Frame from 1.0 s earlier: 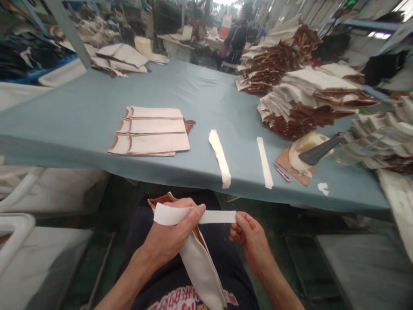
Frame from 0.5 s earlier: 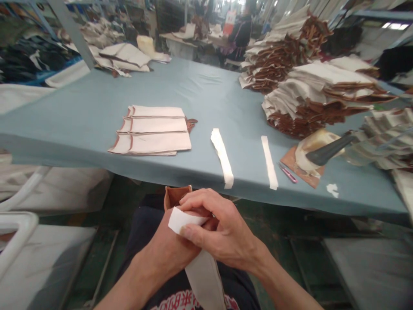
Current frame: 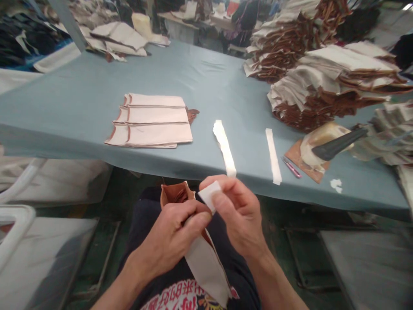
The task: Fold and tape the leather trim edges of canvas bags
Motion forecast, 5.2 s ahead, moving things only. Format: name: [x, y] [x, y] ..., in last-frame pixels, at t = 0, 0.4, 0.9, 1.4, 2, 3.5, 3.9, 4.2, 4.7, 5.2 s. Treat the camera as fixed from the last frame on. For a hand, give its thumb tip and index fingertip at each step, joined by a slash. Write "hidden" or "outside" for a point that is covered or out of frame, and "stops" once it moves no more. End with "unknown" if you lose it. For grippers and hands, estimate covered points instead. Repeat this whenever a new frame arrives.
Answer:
cream canvas bag with brown leather trim: [184, 250] [180, 248] [170, 248] [171, 235] [178, 228] [171, 231] [176, 227] [179, 225] [175, 220] [173, 246]
white tape strip: [209, 195] [193, 220] [184, 224] [183, 223] [183, 212] [176, 213] [182, 213] [181, 214] [186, 224] [184, 264]
right hand: [206, 194]/[205, 200] [195, 209]/[193, 220] [184, 217]/[187, 228] [187, 216]/[191, 233] [188, 208]/[191, 220] [178, 212]/[181, 223] [181, 214]/[188, 224] [178, 216]/[188, 223] [185, 213]/[186, 218] [185, 209]/[179, 198]

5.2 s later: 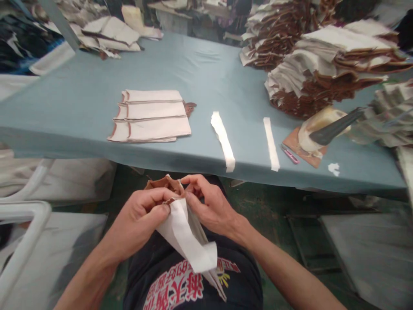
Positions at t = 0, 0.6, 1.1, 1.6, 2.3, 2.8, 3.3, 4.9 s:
cream canvas bag with brown leather trim: [177, 226] [179, 236] [179, 231] [176, 230] [180, 227] [192, 231] [197, 231] [173, 230]
white tape strip: [188, 240] [189, 257] [186, 254] [185, 255] [189, 258] [189, 268] [193, 271] [184, 288]
left hand: [174, 206]/[181, 216] [172, 212]/[179, 220] [177, 206]/[173, 212] [178, 209]/[170, 218] [167, 209]/[180, 209] [168, 222]/[191, 217] [177, 224]/[204, 223] [192, 215]/[161, 224]
right hand: [187, 195]/[181, 186] [182, 212]/[196, 212] [182, 206]/[195, 211] [184, 209]/[194, 215] [191, 215]/[195, 216] [182, 207]/[189, 218] [178, 221]/[202, 227] [163, 250]/[185, 254]

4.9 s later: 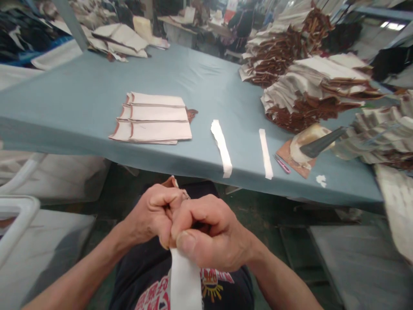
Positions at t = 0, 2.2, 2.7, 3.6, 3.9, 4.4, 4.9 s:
cream canvas bag with brown leather trim: [176, 226] [167, 239] [179, 251] [185, 241] [186, 241] [188, 246] [199, 240]
left hand: [194, 212]/[161, 222] [123, 218]/[131, 213] [178, 208]/[179, 222] [186, 192]/[172, 214] [188, 190]/[172, 214] [188, 191]/[179, 204] [189, 201]/[189, 208]
right hand: [169, 241]/[187, 247] [192, 230]/[199, 227] [197, 210]/[206, 212] [194, 213]/[196, 199] [192, 208]/[195, 195] [197, 203]/[201, 207] [197, 198]/[203, 205]

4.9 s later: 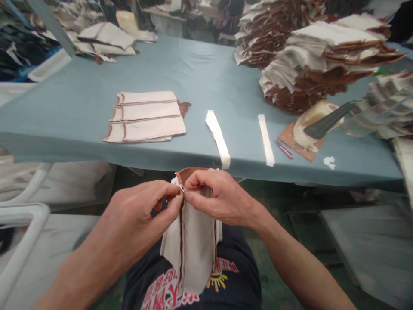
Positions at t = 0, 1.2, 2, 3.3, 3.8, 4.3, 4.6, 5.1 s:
cream canvas bag with brown leather trim: [190, 234] [185, 238] [173, 240] [175, 251] [183, 237] [177, 238] [176, 239] [156, 251]
left hand: [178, 197]/[180, 204] [178, 200]/[180, 204] [178, 197]/[180, 212] [168, 206]/[170, 217] [162, 207]/[178, 213] [167, 200]/[172, 209] [169, 200]/[163, 210] [168, 216]/[140, 233]
right hand: [188, 193]/[194, 199] [192, 199]/[197, 206] [188, 203]/[196, 208] [184, 207]/[194, 212] [185, 205]/[188, 207] [188, 207]/[188, 210] [184, 207]/[184, 210] [168, 216]/[174, 218]

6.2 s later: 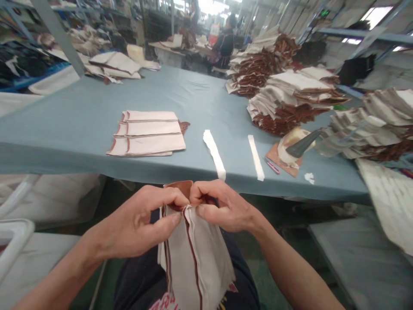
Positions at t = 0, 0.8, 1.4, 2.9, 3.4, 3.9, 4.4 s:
cream canvas bag with brown leather trim: [194, 251] [193, 241] [189, 243] [190, 247] [191, 243] [192, 241] [184, 245]
left hand: [179, 211]/[188, 220] [187, 203]/[185, 214] [178, 205]/[171, 219] [169, 206]/[164, 219] [162, 215]/[183, 213] [172, 214]/[178, 218] [173, 212]/[169, 226]
right hand: [201, 212]/[203, 212] [200, 206]/[202, 206] [194, 212]/[193, 211] [183, 210]/[189, 214] [183, 215]/[185, 215] [193, 216]/[193, 218] [189, 217]/[184, 218]

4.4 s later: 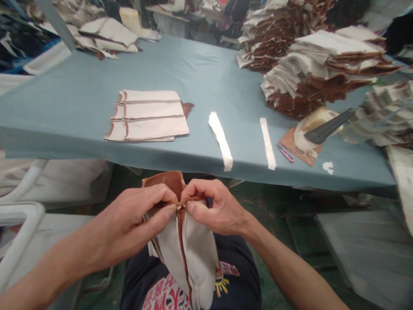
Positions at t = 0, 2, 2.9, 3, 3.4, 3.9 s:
cream canvas bag with brown leather trim: [184, 241] [178, 246] [168, 253] [171, 254] [171, 253] [184, 247]
right hand: [190, 210]/[185, 211] [176, 215]/[182, 217] [166, 222]/[180, 221] [168, 226]/[180, 223] [167, 223]/[178, 221] [179, 218]/[184, 219]

